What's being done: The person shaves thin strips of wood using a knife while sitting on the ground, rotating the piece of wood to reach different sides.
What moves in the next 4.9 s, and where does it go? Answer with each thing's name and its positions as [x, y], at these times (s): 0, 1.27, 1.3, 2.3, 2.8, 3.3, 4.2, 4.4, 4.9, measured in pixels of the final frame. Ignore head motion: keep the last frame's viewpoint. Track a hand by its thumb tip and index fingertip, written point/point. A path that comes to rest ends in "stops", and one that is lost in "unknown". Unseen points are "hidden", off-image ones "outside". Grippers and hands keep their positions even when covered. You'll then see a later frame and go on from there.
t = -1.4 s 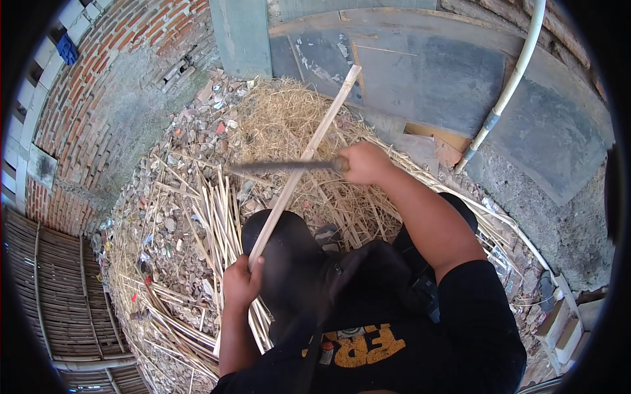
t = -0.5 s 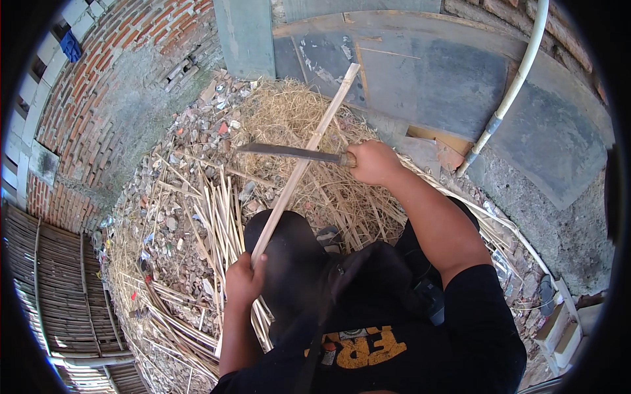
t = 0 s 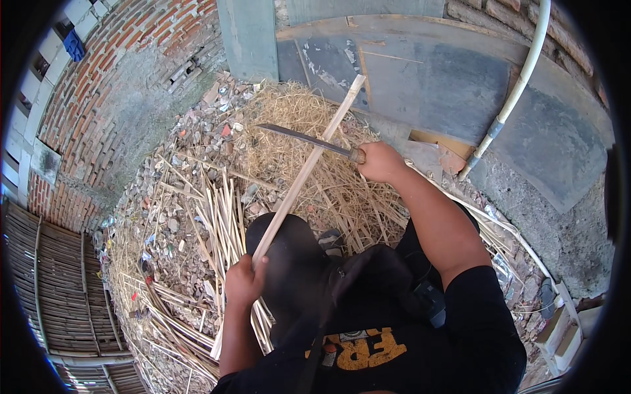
long pale bamboo strip: [293, 193] [286, 221] [287, 221] [295, 188] [295, 183] [294, 187] [286, 192] [293, 196] [293, 193]
machete with wooden handle: [315, 141] [348, 130] [348, 130] [296, 196] [309, 146] [327, 123] [299, 174] [310, 160] [305, 188]
left hand: [265, 258]/[251, 270] [276, 254]/[262, 263] [276, 253]/[263, 262] [265, 256]/[251, 270] [265, 255]/[253, 268] [262, 255]/[251, 268] [262, 273]/[253, 285] stops
right hand: [362, 167]/[363, 158] [363, 163]/[363, 155] [365, 156]/[366, 149] [353, 184]/[347, 178] [364, 164]/[359, 155] [371, 152]/[369, 137] [355, 174]/[351, 167] [365, 165]/[361, 159] [360, 174]/[357, 168]

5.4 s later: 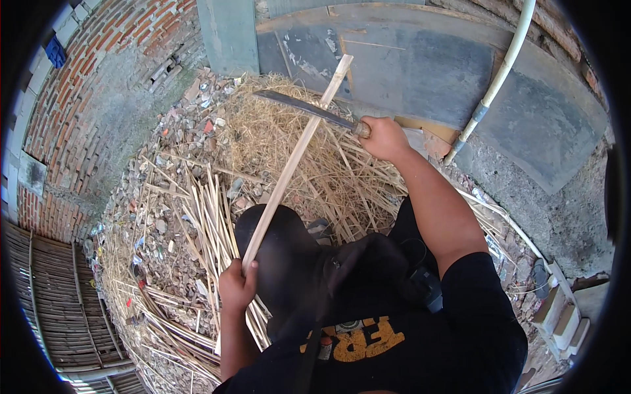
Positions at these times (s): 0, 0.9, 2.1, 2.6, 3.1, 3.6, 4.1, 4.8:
long pale bamboo strip: [284, 180] [288, 153] [269, 174] [272, 173] [268, 178] [271, 177] [273, 173] [265, 162]
machete with wooden handle: [317, 111] [311, 127] [462, 240] [457, 238] [423, 218] [450, 226] [459, 222] [475, 169]
left hand: [254, 261]/[243, 275] [243, 215]/[232, 227] [246, 243]/[241, 255] [247, 244]/[241, 257] [247, 252]/[241, 267] [247, 249]/[238, 265] [248, 242]/[240, 257] [266, 237]/[261, 237]
right hand: [363, 140]/[360, 126] [347, 150]/[356, 140] [438, 304]/[441, 303] [432, 302]/[434, 298] [423, 274]/[425, 269] [436, 278]/[438, 271] [437, 267]/[435, 260] [440, 236]/[442, 237]

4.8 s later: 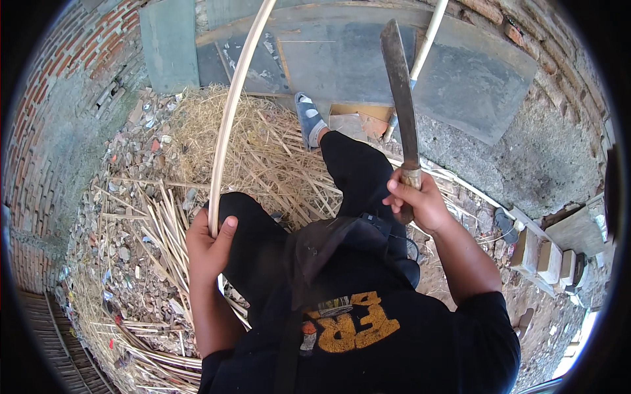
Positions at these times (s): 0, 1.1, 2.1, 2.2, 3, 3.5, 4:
long pale bamboo strip: [221, 148] [236, 139] [223, 149] [219, 150] [208, 155] [211, 156] [213, 160]
machete with wooden handle: [406, 120] [254, 154] [240, 164] [239, 165] [233, 175] stops
left hand: [231, 217]/[226, 220] [268, 230]/[252, 210] [252, 223]/[231, 224] [250, 220]/[227, 222] [244, 227]/[222, 229] [246, 228]/[226, 230] [249, 231]/[230, 232]
right hand: [389, 182]/[392, 185] [245, 186]/[238, 208] [413, 301]/[409, 302] [412, 303]/[408, 304] [403, 297]/[396, 298] [406, 303]/[398, 297] [405, 303]/[400, 297]

